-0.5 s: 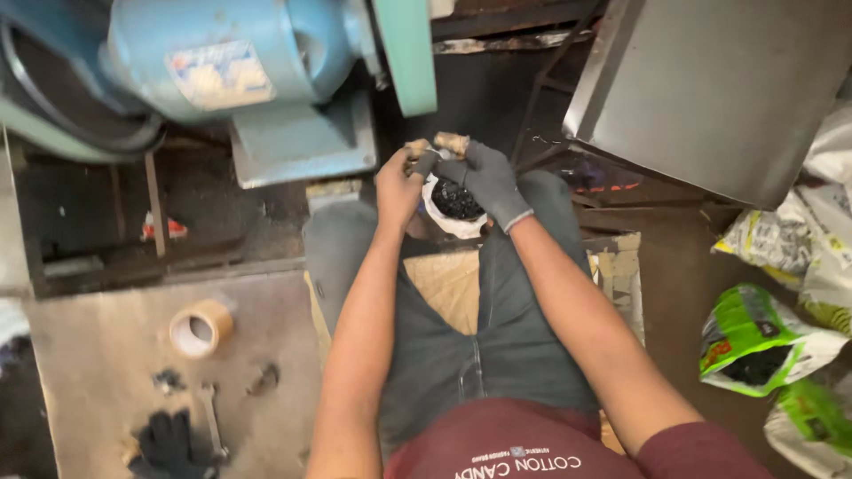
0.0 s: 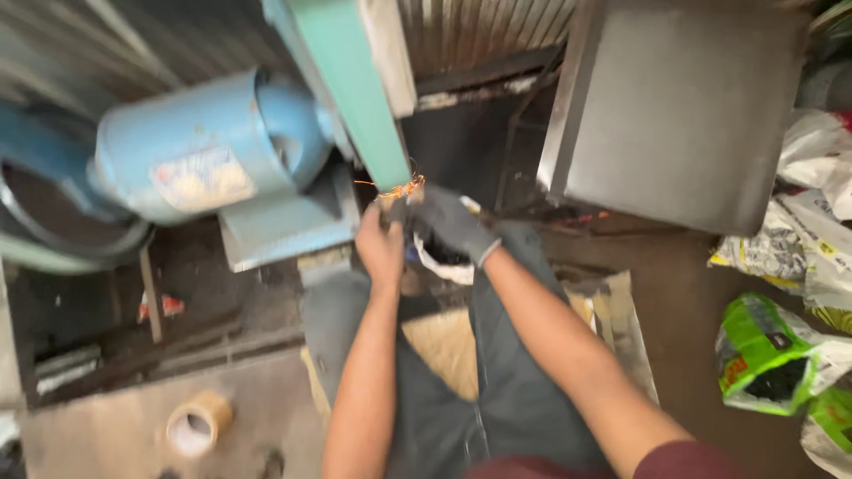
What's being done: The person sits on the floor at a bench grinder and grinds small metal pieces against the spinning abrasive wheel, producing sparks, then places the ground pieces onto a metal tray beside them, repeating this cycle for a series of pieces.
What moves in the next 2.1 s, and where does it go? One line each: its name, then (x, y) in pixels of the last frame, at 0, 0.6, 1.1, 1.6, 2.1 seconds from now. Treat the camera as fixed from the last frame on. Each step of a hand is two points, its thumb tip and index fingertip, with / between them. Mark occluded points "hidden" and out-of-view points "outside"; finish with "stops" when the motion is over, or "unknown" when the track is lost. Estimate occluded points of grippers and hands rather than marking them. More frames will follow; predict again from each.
small metal piece: (403, 196) (416, 200) (413, 207) (420, 186) hidden
left hand: (394, 217)/(388, 201) (398, 220)/(398, 199) (405, 224)/(408, 205) (389, 218)/(408, 201) (420, 248)/(414, 226)
right hand: (411, 209)/(410, 209) (421, 210)/(422, 189) (426, 202)/(430, 194) (433, 186)/(428, 174) (488, 218)/(492, 201)

